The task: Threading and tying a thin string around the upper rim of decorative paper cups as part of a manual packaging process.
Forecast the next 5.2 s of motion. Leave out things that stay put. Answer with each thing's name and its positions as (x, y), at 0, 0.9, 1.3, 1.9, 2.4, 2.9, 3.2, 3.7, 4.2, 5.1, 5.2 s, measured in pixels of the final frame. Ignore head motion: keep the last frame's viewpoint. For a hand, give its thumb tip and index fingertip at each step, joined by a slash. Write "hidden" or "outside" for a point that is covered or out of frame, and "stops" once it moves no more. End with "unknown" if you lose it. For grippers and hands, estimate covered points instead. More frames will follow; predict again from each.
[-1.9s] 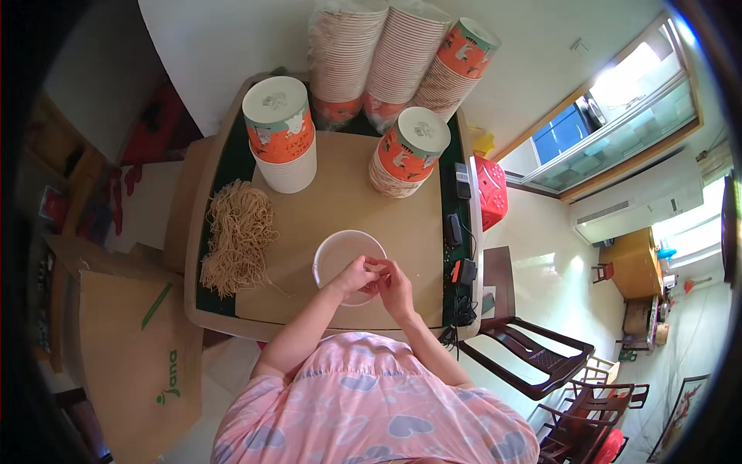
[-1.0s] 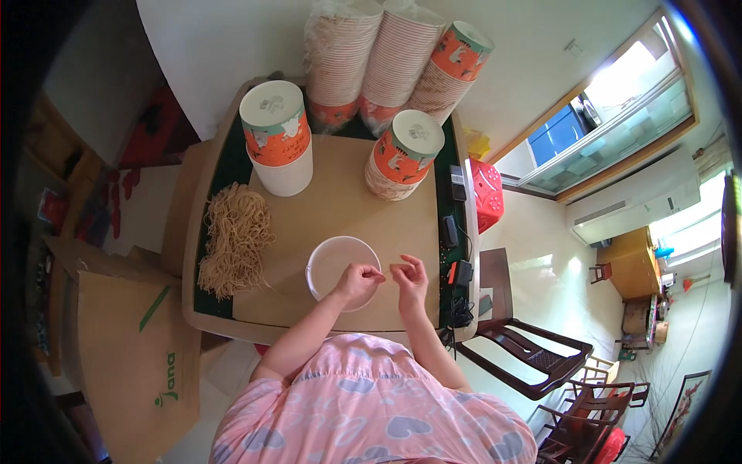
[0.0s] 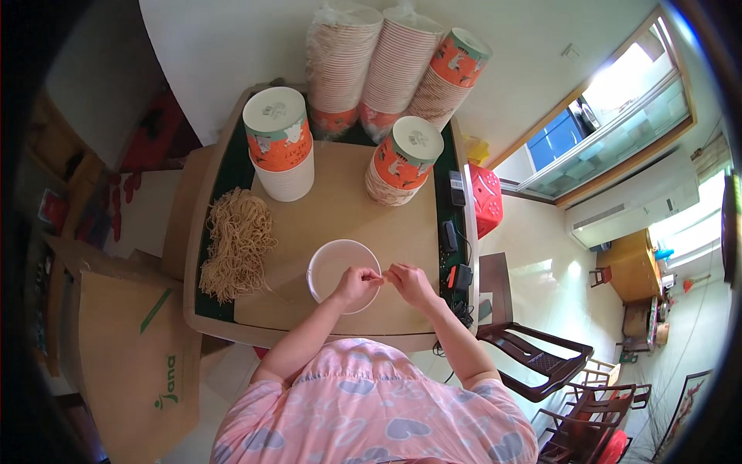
orange and green paper cup: (343, 275) (340, 272) (343, 275) (343, 297) (337, 279) stops
thin tan string: (384, 277) (368, 280) (373, 279) (377, 277) stops
left hand: (382, 281)/(380, 281) (366, 271)/(364, 284) (368, 274)/(364, 281) (371, 276)/(372, 275) (376, 277)/(375, 277) (376, 289)/(376, 287) stops
right hand: (389, 275)/(392, 276) (370, 284)/(373, 281) (369, 289)/(369, 284) (375, 279)/(376, 281) stops

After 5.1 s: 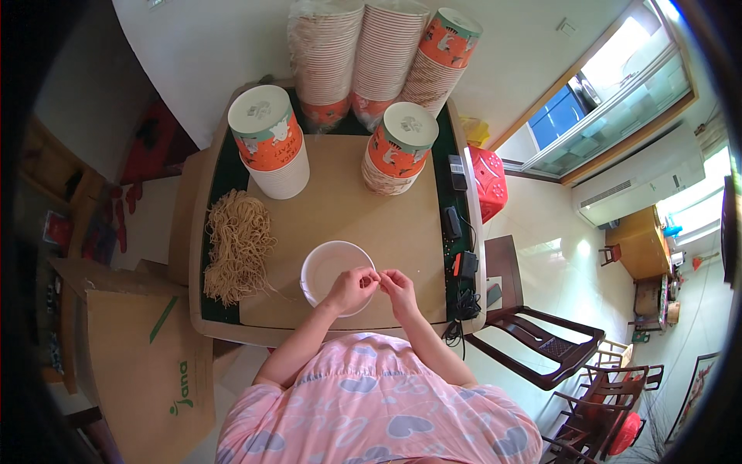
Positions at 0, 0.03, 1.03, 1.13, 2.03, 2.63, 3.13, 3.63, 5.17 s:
left hand: (375, 282)/(375, 281) (375, 283)/(375, 282) (374, 284)/(373, 283) (374, 284)/(373, 284) (370, 278)/(368, 277) (369, 277)/(367, 276) (369, 277)/(367, 276) (368, 279)/(367, 278) (361, 278)/(359, 278)
right hand: (382, 274)/(379, 274) (382, 274)/(379, 275) (379, 275)/(379, 272) (379, 275)/(380, 270) (376, 279)/(382, 261) (381, 272)/(386, 259) (376, 280)/(374, 279) (377, 284)/(376, 283) (371, 281)/(369, 281)

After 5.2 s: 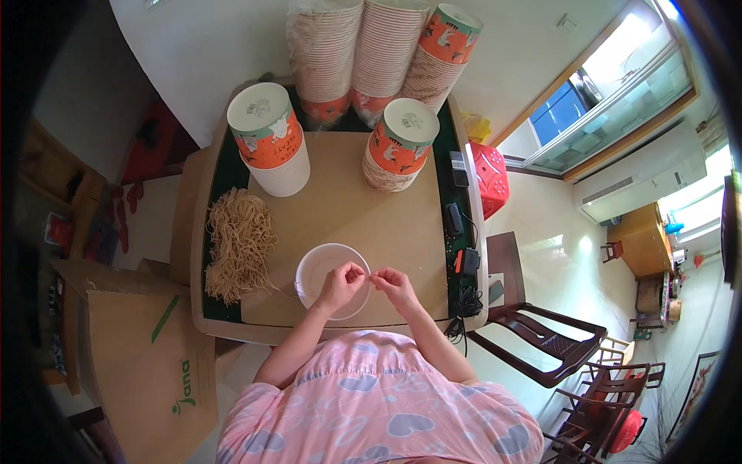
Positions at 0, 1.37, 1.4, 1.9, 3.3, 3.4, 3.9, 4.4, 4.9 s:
thin tan string: (369, 276) (371, 277) (371, 277) (371, 276) (369, 278) (369, 278) (367, 279) (358, 282) (349, 280)
left hand: (363, 275)/(361, 275) (367, 278)/(365, 276) (368, 279)/(365, 276) (368, 279)/(366, 277) (366, 278)/(368, 276) (366, 280)/(367, 277) (363, 281)/(363, 280) (352, 281)/(354, 281) (344, 278)/(346, 279)
right hand: (373, 278)/(371, 278) (374, 277)/(374, 279) (375, 277)/(374, 279) (374, 277)/(374, 279) (373, 279)/(372, 282) (373, 279)/(372, 282) (371, 279)/(369, 280) (366, 285)/(363, 282) (356, 284)/(354, 281)

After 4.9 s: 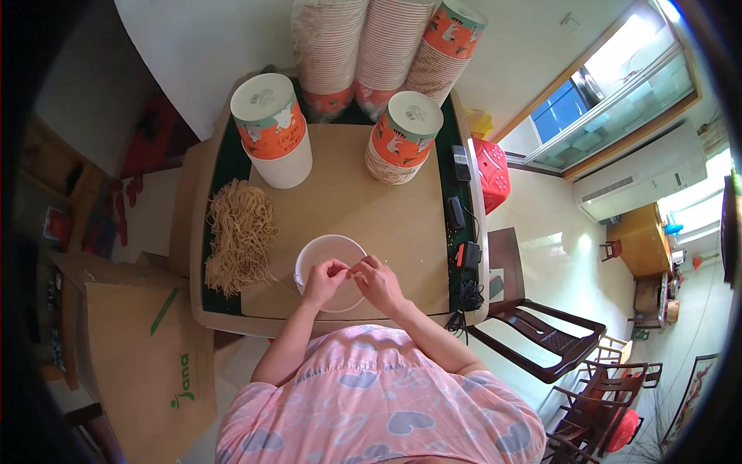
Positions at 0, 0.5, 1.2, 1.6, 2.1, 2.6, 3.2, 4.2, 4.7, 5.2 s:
orange and green paper cup: (333, 273) (332, 273) (332, 273) (333, 273) (333, 273) (333, 274) (329, 275) (336, 274) (347, 291) (358, 277)
thin tan string: (350, 273) (350, 272) (351, 271) (351, 271) (352, 270) (350, 272) (350, 274) (364, 269) (373, 270) (368, 259)
left hand: (346, 271)/(348, 271) (345, 266)/(347, 269) (347, 269)/(348, 272) (346, 267)/(347, 271) (346, 266)/(347, 270) (346, 267)/(348, 271) (346, 265)/(344, 267) (362, 271)/(359, 274) (369, 281)/(366, 283) (357, 267)/(354, 265)
right hand: (358, 276)/(355, 273) (358, 275)/(358, 272) (359, 274)/(359, 271) (359, 274)/(360, 271) (360, 273)/(361, 268) (358, 275)/(358, 271) (356, 276)/(360, 275) (368, 272)/(368, 267) (378, 271)/(381, 269) (374, 254)/(375, 250)

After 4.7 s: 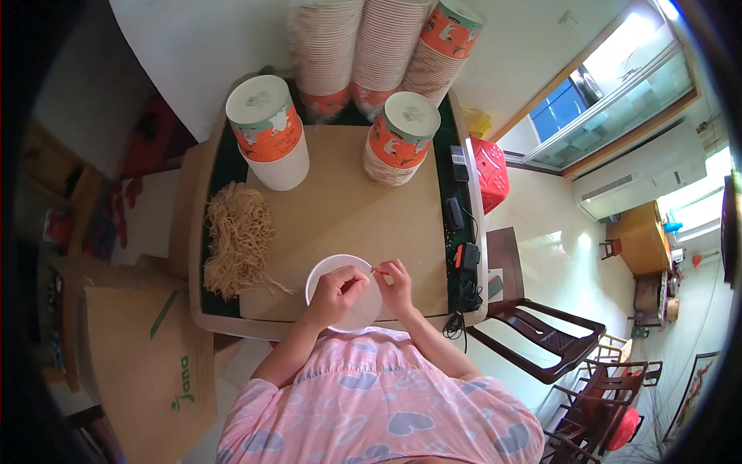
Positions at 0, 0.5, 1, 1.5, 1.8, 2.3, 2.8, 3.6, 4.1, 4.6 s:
orange and green paper cup: (344, 293) (356, 279) (354, 281) (387, 214) (443, 77) (403, 129) stops
orange and green paper cup: (263, 118) (263, 118) (263, 118) (263, 118) (263, 118) (263, 118) (263, 118) (268, 116) (266, 104) (288, 219)
left hand: (366, 284)/(363, 286) (355, 269)/(351, 268) (330, 247)/(324, 248) (342, 223)/(343, 211) (335, 215)/(335, 208) (259, 202)/(260, 196) (246, 167)/(245, 164) (243, 150)/(243, 148) (239, 144)/(241, 147) (252, 207)/(250, 203)
right hand: (376, 273)/(379, 271) (372, 256)/(373, 252) (371, 247)/(369, 247) (418, 190)/(424, 178) (447, 94)/(460, 70) (412, 137)/(412, 127) (325, 135)/(324, 130) (312, 130)/(311, 135) (310, 116)/(309, 119) (348, 190)/(344, 184)

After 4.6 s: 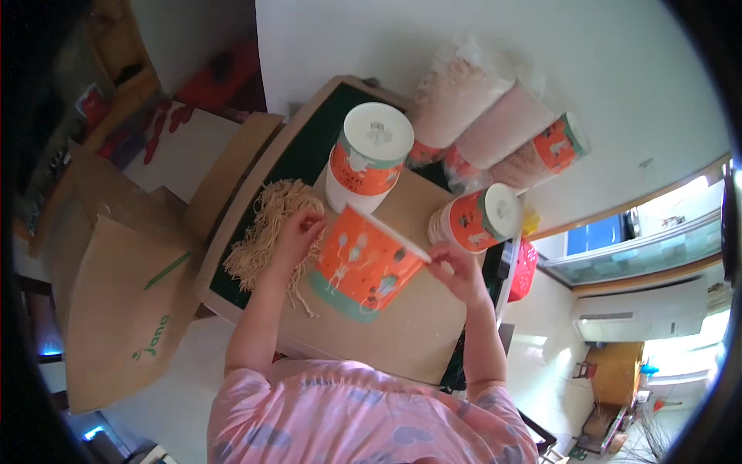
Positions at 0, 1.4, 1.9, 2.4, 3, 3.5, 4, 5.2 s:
orange and green paper cup: (362, 263) (394, 304) (394, 304) (394, 304) (393, 304) (386, 310) (381, 302) (388, 296)
thin tan string: hidden (323, 308) (354, 357) (363, 343) (468, 355) (389, 321) (381, 317) (389, 311)
left hand: (320, 225)/(318, 220) (316, 317)/(314, 314) (352, 362)/(351, 357) (325, 335)/(325, 332) (360, 311)/(363, 307) (381, 318)/(386, 311) (376, 311)/(381, 305) (384, 308)/(387, 302)
right hand: (430, 264)/(430, 257) (358, 364)/(354, 355) (357, 359)/(355, 357) (421, 348)/(419, 351) (481, 357)/(473, 359) (395, 328)/(396, 325) (388, 331)/(391, 326) (398, 326)/(400, 321)

